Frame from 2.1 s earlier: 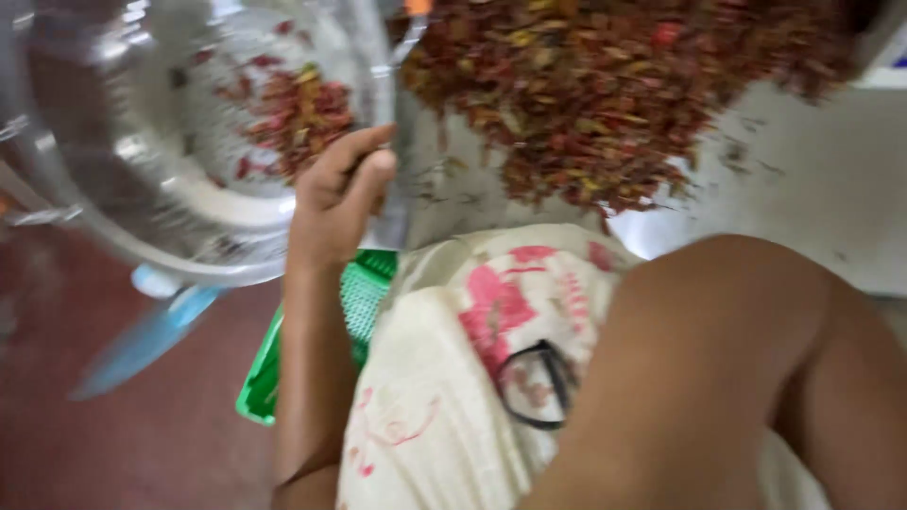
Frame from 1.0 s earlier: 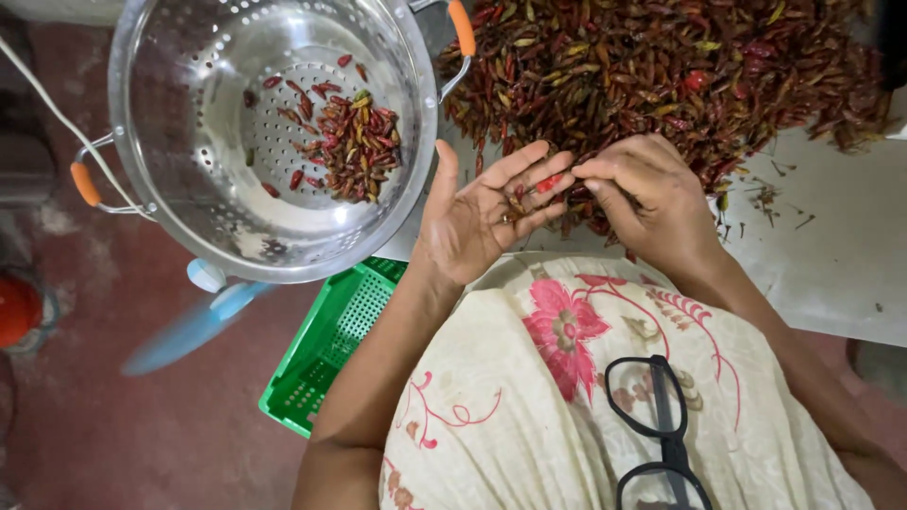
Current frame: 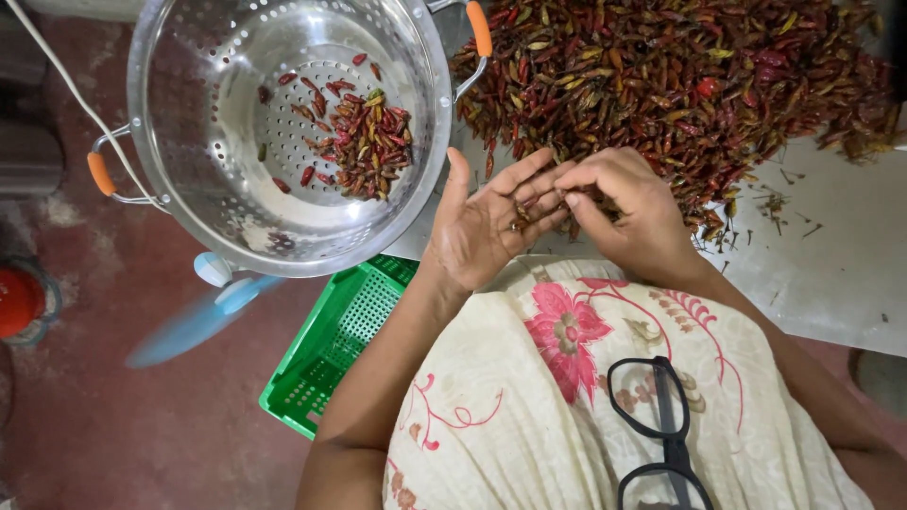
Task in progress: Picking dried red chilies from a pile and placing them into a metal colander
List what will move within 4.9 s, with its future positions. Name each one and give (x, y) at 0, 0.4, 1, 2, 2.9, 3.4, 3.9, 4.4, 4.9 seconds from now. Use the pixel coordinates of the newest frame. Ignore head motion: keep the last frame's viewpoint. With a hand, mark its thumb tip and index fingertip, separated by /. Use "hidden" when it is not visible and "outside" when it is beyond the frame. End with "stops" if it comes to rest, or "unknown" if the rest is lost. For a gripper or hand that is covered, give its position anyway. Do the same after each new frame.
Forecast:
bright red chili: (549, 195) (550, 197) (526, 213) hidden hidden hidden hidden hidden hidden
olive-brown dried chili: (520, 220) hidden hidden hidden (521, 217) (519, 209) (525, 201) stops
left hand: (446, 151)/(550, 154) (537, 206)/(549, 190) (526, 218)/(525, 207) (280, 148)/(355, 121) (429, 152)/(533, 154) (433, 151)/(526, 150) (450, 156)/(542, 168) (534, 203)/(540, 194) (531, 207)/(536, 197)
right hand: (565, 197)/(556, 181) (558, 193)/(562, 189) (529, 210)/(528, 207) (527, 202)/(523, 200) (544, 197)/(539, 186) (539, 206)/(531, 197) (537, 192)/(533, 181) (537, 193)/(533, 177) (535, 200)/(524, 189)

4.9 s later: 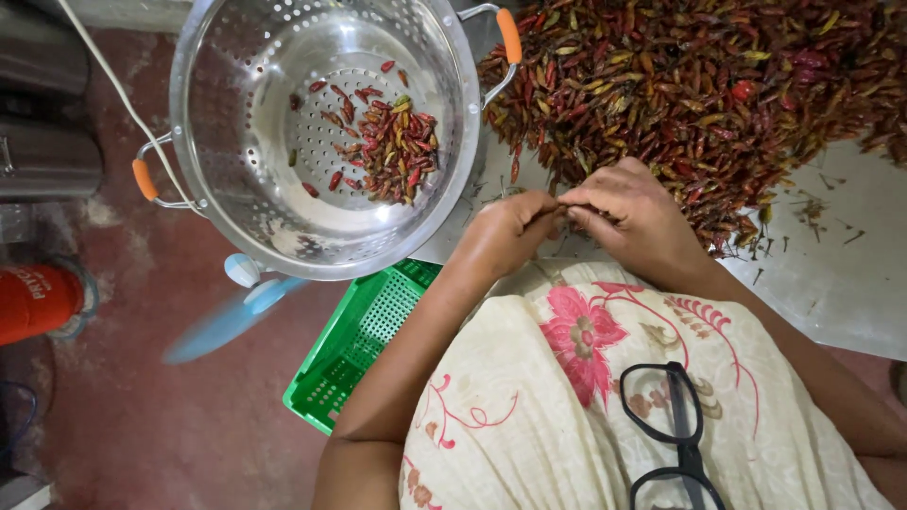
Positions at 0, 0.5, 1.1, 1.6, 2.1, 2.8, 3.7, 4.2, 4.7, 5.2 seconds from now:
olive-brown dried chili: (558, 207) (557, 205) (561, 196) (587, 212) (657, 240) hidden hidden hidden hidden hidden
left hand: (559, 215)/(564, 205) (569, 215)/(564, 195) (568, 201)/(565, 188) (591, 212)/(594, 209) (668, 249)/(666, 247) (431, 159)/(428, 150) (529, 203)/(516, 190) (530, 196)/(522, 184) (520, 203)/(515, 194) (541, 195)/(543, 190)
right hand: (565, 209)/(555, 198) (566, 214)/(572, 212) (581, 195)/(576, 203) (600, 214)/(595, 217) (654, 245)/(654, 249) (816, 208)/(833, 205) (660, 202)/(663, 210) (540, 184)/(550, 182) (549, 198)/(545, 187) (549, 202)/(549, 196)

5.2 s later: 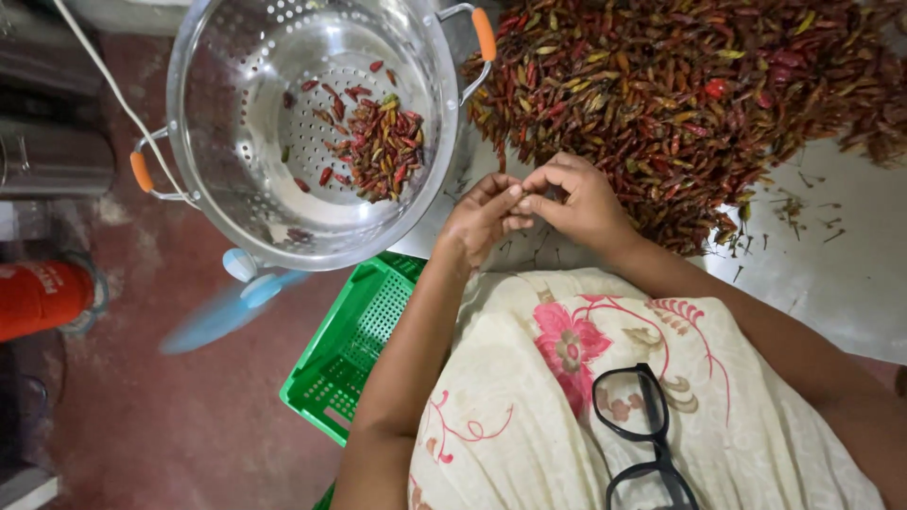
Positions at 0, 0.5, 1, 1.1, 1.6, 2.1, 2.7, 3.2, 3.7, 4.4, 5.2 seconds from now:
small brown dried chili: hidden hidden hidden hidden (525, 189) (520, 208) (511, 207) hidden hidden hidden hidden
left hand: (518, 190)/(522, 186) (531, 194)/(530, 187) (534, 191)/(532, 185) (524, 187)/(524, 181) (492, 199)/(492, 198) (519, 202)/(519, 198) (512, 204)/(512, 199) (493, 211)/(495, 203) (413, 191)/(417, 171) (514, 185)/(505, 171) (507, 192)/(503, 183)
right hand: (523, 196)/(522, 191) (544, 185)/(541, 182) (544, 194)/(540, 189) (538, 209)/(537, 202) (529, 195)/(542, 193) (526, 211)/(531, 207) (513, 203)/(525, 208) (520, 204)/(518, 188) (494, 177)/(499, 166) (510, 155)/(512, 158) (513, 192)/(520, 180)

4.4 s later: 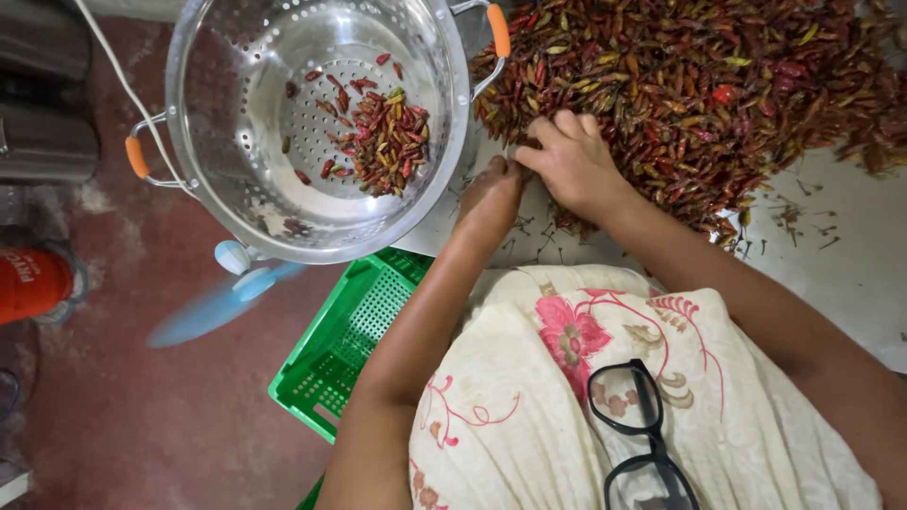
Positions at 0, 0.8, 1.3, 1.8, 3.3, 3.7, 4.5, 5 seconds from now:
orange-brown dried chili: hidden hidden hidden (529, 181) (529, 177) (529, 188) (545, 193) (453, 141)
left hand: (521, 186)/(511, 171) (513, 192)/(510, 183) (527, 196)/(528, 173) (530, 186)/(527, 174) (529, 182)/(529, 172) (525, 190)/(526, 182) (536, 193)/(538, 180) (448, 150)/(449, 132)
right hand: (522, 155)/(523, 158) (524, 192)/(531, 181) (530, 182)/(527, 177) (537, 182)/(533, 174) (533, 174)/(540, 181) (530, 185)/(537, 193) (549, 190)/(547, 197) (568, 161)/(561, 163)

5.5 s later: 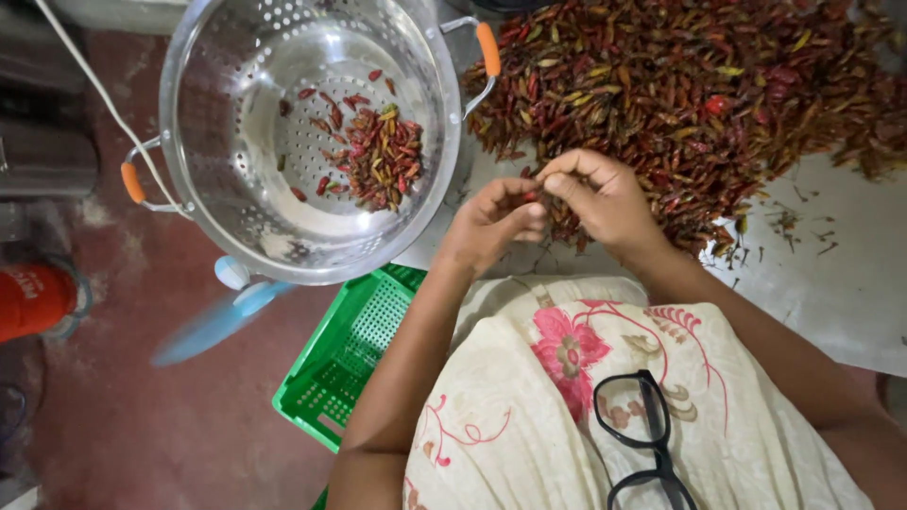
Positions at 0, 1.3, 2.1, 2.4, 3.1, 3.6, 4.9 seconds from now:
small red chili: (531, 195) (494, 215) hidden hidden hidden hidden hidden
left hand: (541, 210)/(538, 189) (494, 227)/(499, 216) (547, 205)/(520, 161) (516, 189)/(513, 170) (558, 226)/(558, 211) (556, 207)/(558, 192) (564, 239)/(558, 230)
right hand: (543, 177)/(540, 174) (534, 219)/(529, 215) (601, 198)/(600, 197) (601, 192)/(595, 194) (569, 204)/(564, 196) (595, 178)/(597, 168) (569, 220)/(553, 213)

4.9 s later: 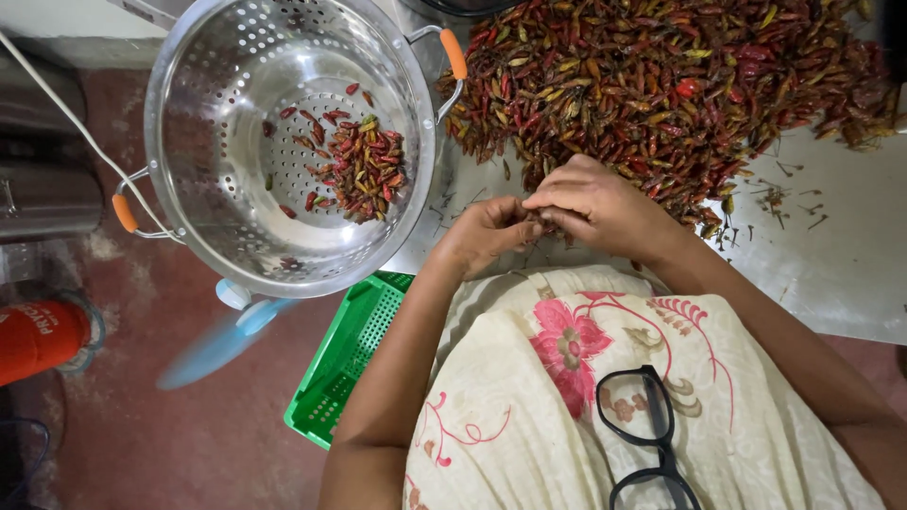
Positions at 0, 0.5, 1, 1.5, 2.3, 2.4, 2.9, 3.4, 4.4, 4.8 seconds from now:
small bunch of dried chilies: (536, 218) (527, 226) (520, 217) (522, 228) (521, 234) (518, 236) (529, 213) (526, 207) (519, 205) (520, 214)
left hand: (544, 230)/(539, 222) (525, 203)/(530, 209) (457, 166)/(537, 185) (456, 165)/(536, 180) (466, 167)/(539, 185) (469, 168)/(542, 187) (521, 214)/(522, 205) (525, 213)/(526, 200) (526, 213)/(522, 204) (519, 217)/(518, 213)
right hand: (543, 210)/(528, 205) (539, 207)/(532, 209) (539, 196)/(535, 191) (530, 217)/(525, 211) (526, 221)/(515, 212) (526, 227)/(522, 222) (530, 208)/(527, 207) (535, 200)/(529, 196) (529, 204)/(523, 200) (522, 213)/(526, 216)

